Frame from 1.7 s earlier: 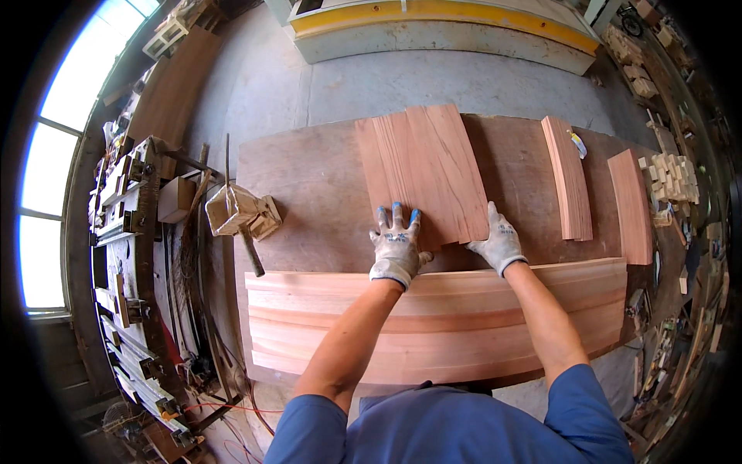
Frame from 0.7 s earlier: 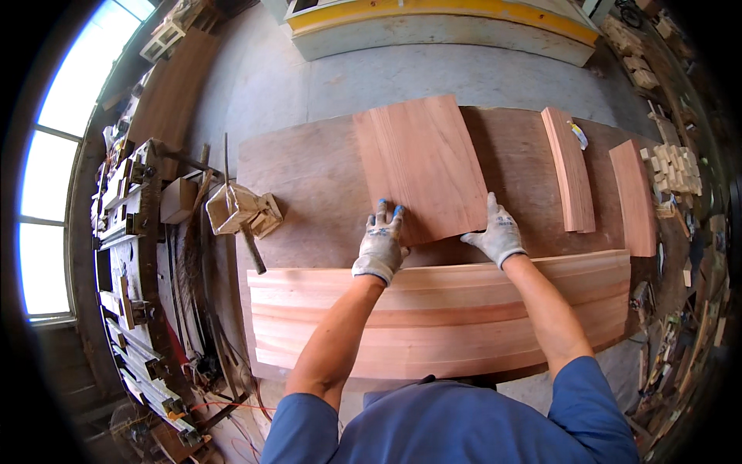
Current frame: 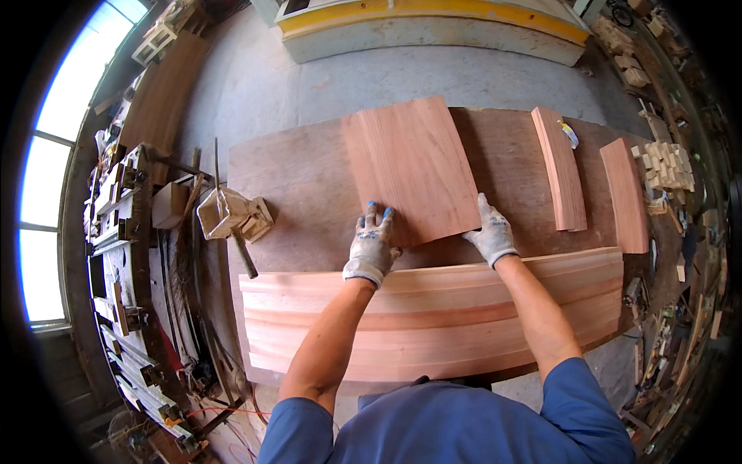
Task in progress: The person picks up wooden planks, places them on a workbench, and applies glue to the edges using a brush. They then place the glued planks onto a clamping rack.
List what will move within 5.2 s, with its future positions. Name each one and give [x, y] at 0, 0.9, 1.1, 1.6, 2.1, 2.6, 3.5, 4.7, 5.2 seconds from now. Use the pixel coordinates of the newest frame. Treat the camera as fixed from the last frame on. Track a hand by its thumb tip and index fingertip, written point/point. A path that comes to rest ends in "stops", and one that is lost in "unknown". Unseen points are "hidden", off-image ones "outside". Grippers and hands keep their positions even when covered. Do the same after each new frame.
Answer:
stack of long striped wooden planks: [441, 321] [441, 321] [441, 321] [441, 321] [441, 321] [428, 320] [433, 316] [448, 315] [412, 319]
left hand: [398, 254]/[389, 211] [418, 247]/[405, 210] [420, 252]/[406, 211] [383, 218]/[354, 203] [388, 226]/[357, 202] [383, 316]/[354, 287] [379, 332]/[350, 306] [388, 355]/[375, 325] [373, 346]/[358, 324]
right hand: [467, 235]/[484, 193] [463, 236]/[483, 193] [464, 239]/[484, 196] [449, 231]/[478, 203] [447, 229]/[476, 200] [458, 327]/[486, 292] [464, 323]/[487, 294] [463, 318]/[494, 290] [455, 323]/[474, 298]

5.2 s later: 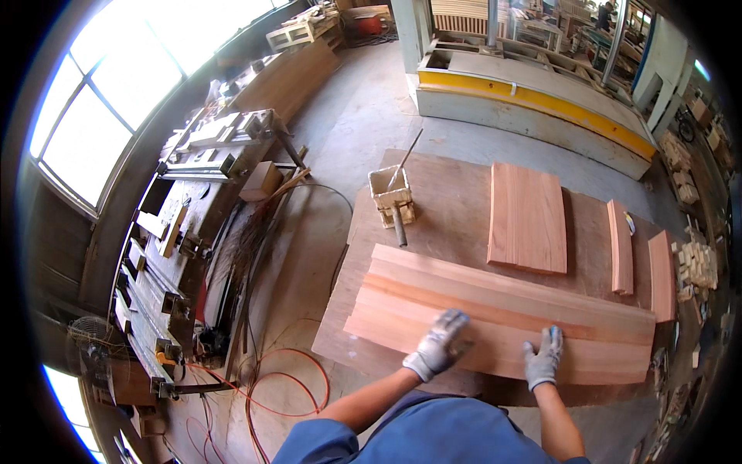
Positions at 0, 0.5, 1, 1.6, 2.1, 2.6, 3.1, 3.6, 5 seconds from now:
box-shaped glue spreader with handle and brush: [391, 189] [391, 188] [434, 193] [431, 194] [505, 183] [524, 228] [562, 227] [570, 223] [577, 155]
square glue-crusted drip tray: [398, 213] [398, 213] [435, 222] [430, 231] [415, 216] stops
left hand: [469, 342]/[465, 317] [416, 238]/[413, 241] [464, 262]/[458, 258] [428, 234]/[416, 223] [420, 226]/[403, 214] [511, 271]/[520, 279] [527, 285]/[523, 281] [504, 285]/[495, 263] [504, 284]/[492, 263]
right hand: [526, 348]/[547, 330] [478, 295]/[487, 279] [454, 236]/[458, 241] [447, 237]/[453, 239] [506, 240]/[508, 240] [507, 291]/[519, 271] [546, 279]/[548, 279] [563, 260]/[563, 276] [573, 175]/[568, 193]

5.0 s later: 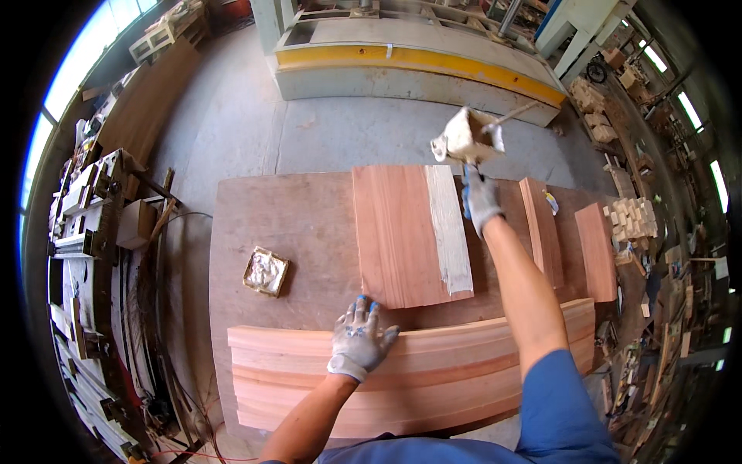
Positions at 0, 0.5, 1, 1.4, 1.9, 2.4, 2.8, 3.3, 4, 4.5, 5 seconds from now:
box-shaped glue spreader with handle and brush: [472, 137] [453, 247] [434, 172] [434, 250] [415, 169] [400, 202] [385, 170] [377, 207] [410, 293] [375, 123] [408, 288]
left hand: [394, 329]/[374, 304] [396, 331]/[377, 308] [398, 326]/[377, 303] [400, 329]/[380, 307] [399, 325]/[380, 304] [395, 335]/[373, 315] [394, 333]/[377, 330] [394, 339]/[380, 340] [398, 336]/[384, 337] [396, 338]/[380, 338] [365, 322]/[360, 314]
right hand: [468, 163]/[463, 186] [451, 285]/[455, 299] [439, 209]/[441, 232] [435, 292]/[438, 305] [417, 206]/[421, 231] [397, 241]/[400, 255] [390, 211]/[394, 229] [374, 247]/[381, 259] [411, 332]/[416, 348] [372, 154]/[376, 174] [408, 332]/[415, 345]

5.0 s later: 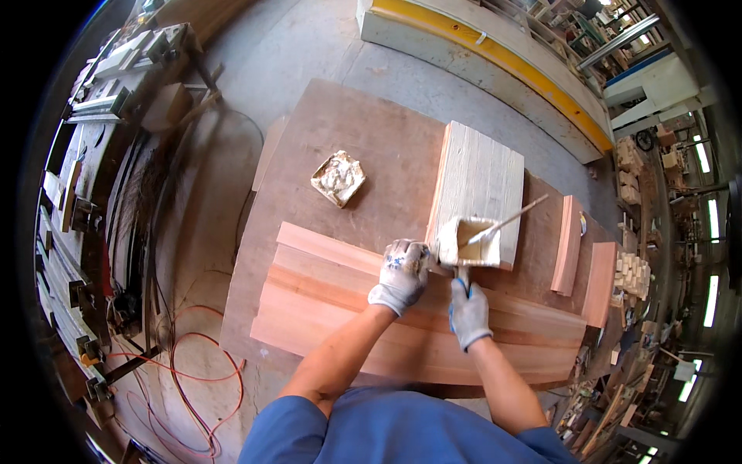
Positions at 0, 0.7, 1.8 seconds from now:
box-shaped glue spreader with handle and brush: [470, 242] [480, 145] [497, 167]
left hand: [425, 258]/[424, 250] [432, 282]/[430, 276] [428, 275]/[427, 271]
right hand: [456, 281]/[456, 297] [466, 175]/[465, 194] [480, 198]/[479, 213]

